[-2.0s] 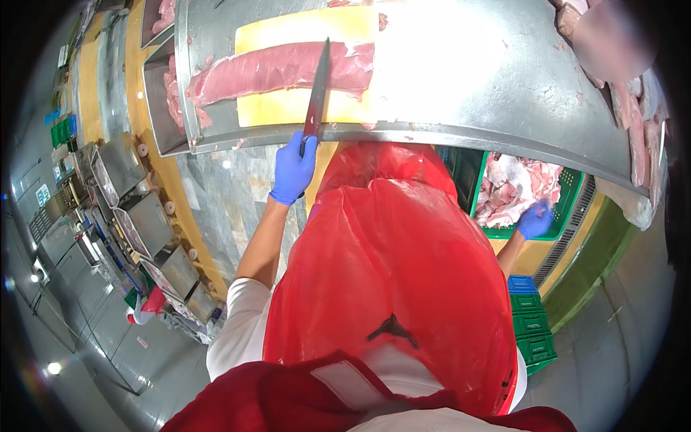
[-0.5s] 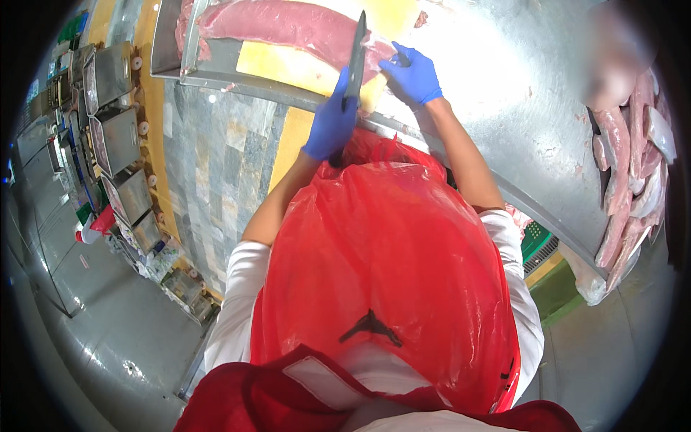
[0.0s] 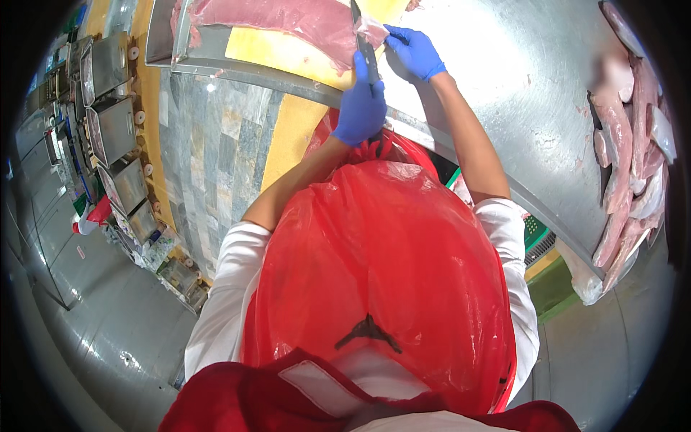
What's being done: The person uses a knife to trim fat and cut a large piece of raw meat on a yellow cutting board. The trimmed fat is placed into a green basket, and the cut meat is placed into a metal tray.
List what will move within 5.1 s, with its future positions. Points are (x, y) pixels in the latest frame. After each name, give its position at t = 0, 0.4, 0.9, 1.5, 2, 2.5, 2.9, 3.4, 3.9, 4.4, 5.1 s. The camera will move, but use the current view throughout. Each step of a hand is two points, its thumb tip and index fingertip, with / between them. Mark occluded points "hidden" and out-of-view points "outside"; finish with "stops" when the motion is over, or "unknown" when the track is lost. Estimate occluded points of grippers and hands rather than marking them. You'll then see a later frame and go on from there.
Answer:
large black-handled knife: (364, 45) (345, 57) (268, 50) (258, 35) (289, 48) (303, 61) (274, 115) (301, 75) (320, 93) (324, 67) (323, 30)
long raw pork loin: (292, 14) (292, 14) (319, 25) (302, 27) (312, 42) (308, 47) (302, 54) (299, 42) (300, 36) stops
left hand: (382, 78)/(359, 51) (351, 55)/(348, 35) (284, 41)/(288, 48) outside (284, 54)/(283, 56) (296, 73)/(297, 76) (263, 141)/(263, 139) (297, 94)/(296, 92) (320, 127)/(314, 124) (333, 96)/(325, 91) (333, 56)/(322, 53)
right hand: (387, 38)/(387, 28) (369, 36)/(380, 12) (362, 29)/(368, 29) (327, 44)/(336, 47) (329, 42)/(335, 44) (363, 92)/(366, 86) (317, 67)/(334, 50) (336, 48)/(340, 42) (336, 48)/(342, 46) (338, 48)/(343, 46) (353, 33)/(357, 33)

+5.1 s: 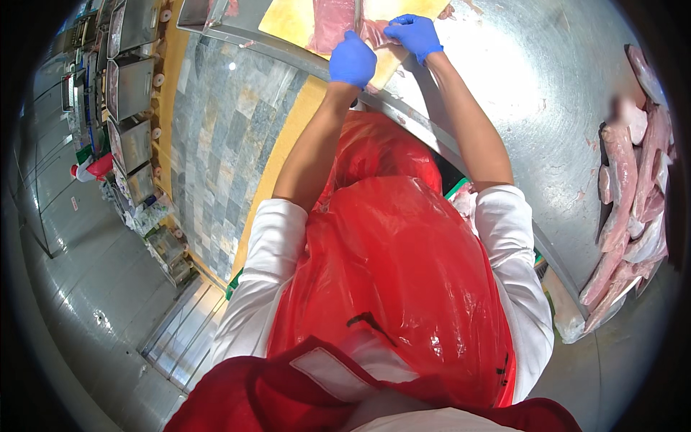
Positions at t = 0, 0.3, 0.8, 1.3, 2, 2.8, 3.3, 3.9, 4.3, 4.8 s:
large black-handled knife: (357, 22) (364, 22) (348, 92) (360, 16) (385, 44) (445, 125) outside outside outside outside
long raw pork loin: (334, 19) (334, 19) (334, 19) (334, 19) (334, 19) (334, 19) outside outside outside outside
small end slice of meat: (377, 33) (379, 30) (403, 12) (417, 25) (568, 197) hidden hidden hidden hidden hidden
left hand: (362, 47)/(352, 43) (372, 46)/(360, 41) (340, 131)/(334, 129) (366, 39)/(356, 37) (379, 65)/(373, 75) (424, 117)/(410, 119) (302, 1)/(298, 8) outside outside (284, 2)/outside
right hand: (385, 30)/(388, 31) (382, 30)/(386, 29) (419, 1)/(421, 4) (425, 17)/(426, 15) (569, 213)/(577, 209) (477, 247)/(486, 250) (330, 19)/(378, 2) (266, 0)/outside outside (395, 69)/(411, 70)

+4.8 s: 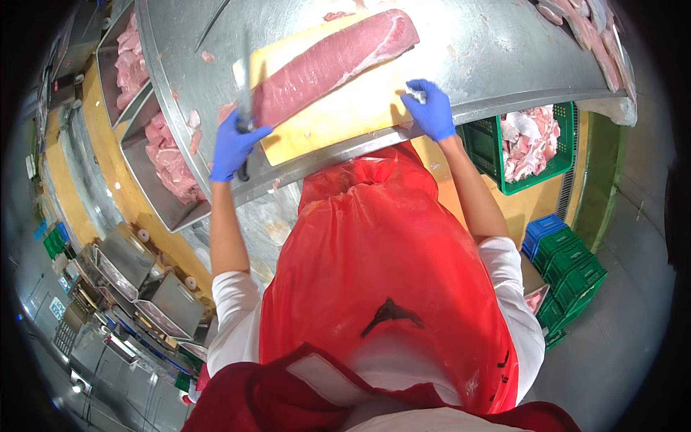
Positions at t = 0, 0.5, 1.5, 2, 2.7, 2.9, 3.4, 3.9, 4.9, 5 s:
large black-handled knife: (245, 106) (308, 83) (354, 19) (322, 41) (314, 101) (322, 91) (320, 82) (331, 75) (305, 90) (298, 104)
long raw pork loin: (324, 67) (308, 73) (322, 69) (322, 69) (307, 76) (326, 62) (321, 57) (314, 63) (310, 70) (305, 71)
left hand: (270, 129)/(253, 125) (305, 102)/(299, 95) (344, 25)/(350, 13) (305, 54)/(308, 37) (325, 113)/(325, 111) (324, 94)/(323, 95) (326, 82)/(329, 85) (344, 82)/(346, 85) (310, 90)/(308, 90) (305, 105)/(307, 103)
right hand: (401, 95)/(408, 85) (369, 55)/(353, 25) (438, 136)/(440, 128) (437, 92)/(438, 86) (357, 50)/(330, 29) (348, 38)/(323, 23) (346, 37)/(322, 22) (349, 40)/(325, 22) (333, 66)/(323, 50) (335, 70)/(314, 62)

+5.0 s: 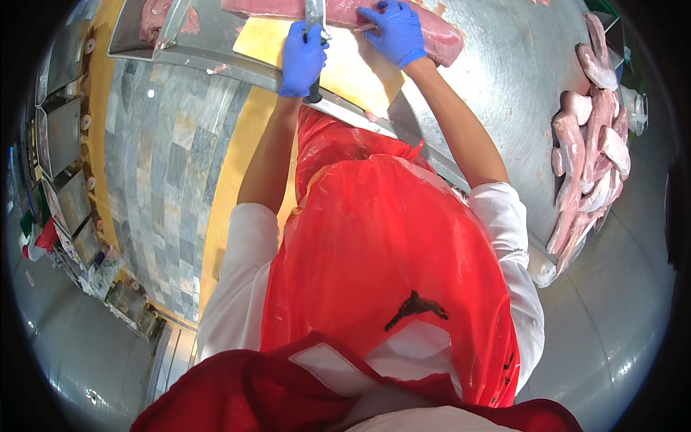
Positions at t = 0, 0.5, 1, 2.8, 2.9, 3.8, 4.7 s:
large black-handled knife: (314, 22) (345, 28) (389, 22) (375, 38) (372, 39) (310, 23) (361, 28)
left hand: (318, 27)/(319, 28) (342, 46)/(344, 42) (370, 41)/(369, 37) (358, 43)/(367, 33) (352, 44)/(361, 33) (290, 49)/(291, 49) (348, 50)/(342, 49)
right hand: (369, 30)/(363, 9) (386, 37)/(388, 31) (389, 42)/(396, 39) (430, 71)/(434, 67) (438, 73)/(441, 69) (436, 87)/(459, 69) (412, 52)/(408, 51)

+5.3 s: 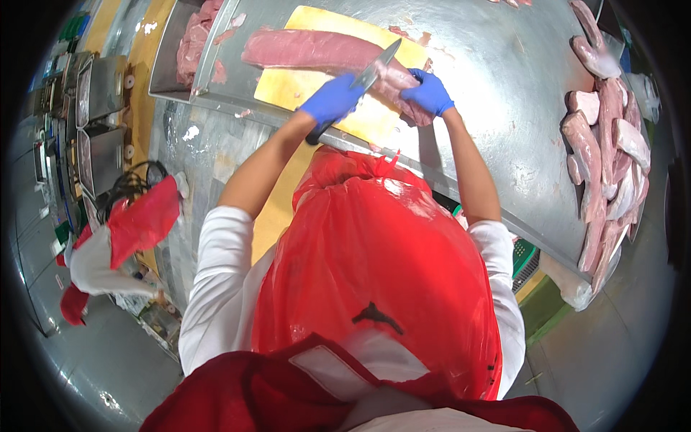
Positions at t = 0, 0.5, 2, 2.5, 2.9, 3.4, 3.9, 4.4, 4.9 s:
large black-handled knife: (364, 81) (383, 79) (384, 87) (368, 102) (399, 96) (395, 108) (380, 121) (390, 111) (413, 104)
small fatty meat trimming: hidden hidden hidden (395, 110) (393, 120) (396, 133) (388, 139) (459, 243) hidden
left hand: (361, 91)/(357, 98) (364, 104)/(362, 103) (363, 96)/(362, 93) (347, 106)/(346, 100) (372, 102)/(370, 96) (364, 113)/(363, 106) (346, 122)/(351, 114) (359, 120)/(372, 108) (384, 113)/(397, 102)
right hand: (402, 94)/(409, 72) (401, 117)/(434, 104) (384, 107)/(390, 108) (390, 111)/(398, 113) (392, 118)/(400, 118) (400, 138)/(406, 137) (393, 145)/(399, 144) (455, 240)/(459, 243) (399, 118)/(415, 108)

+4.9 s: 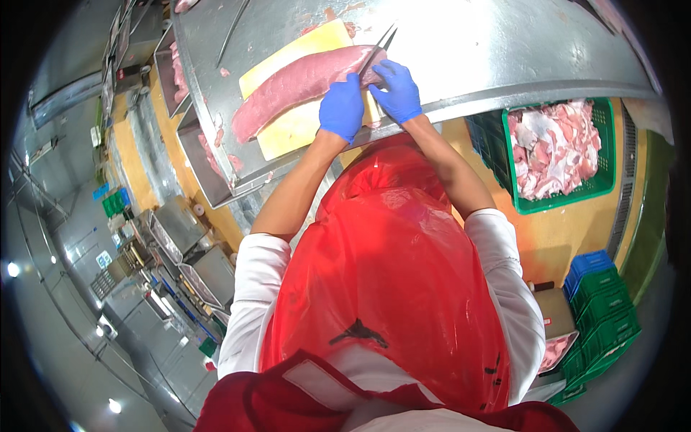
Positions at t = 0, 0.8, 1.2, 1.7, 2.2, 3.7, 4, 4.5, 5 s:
large black-handled knife: (365, 67) (322, 75) (356, 51) (274, 182) (274, 92) (247, 147) (277, 111) (303, 114) (292, 186)
long raw pork loin: (304, 79) (304, 79) (304, 79) (304, 79) (313, 82) (299, 87) (299, 87) (299, 88) (276, 90)
left hand: (352, 95)/(353, 78) (316, 100)/(307, 100) (346, 62)/(337, 63) (267, 188)/(263, 190) (279, 108)/(286, 114) (251, 160)/(257, 160) (289, 138)/(285, 131) (319, 141)/(311, 136) (306, 210)/(302, 209)
right hand: (373, 87)/(376, 68) (373, 89)/(375, 71) (370, 89)/(379, 71) (372, 91)/(379, 71) (365, 85)/(369, 77) (534, 168)/(552, 165) (329, 87)/(313, 46) (323, 91)/(313, 55) (308, 26)/(321, 24)

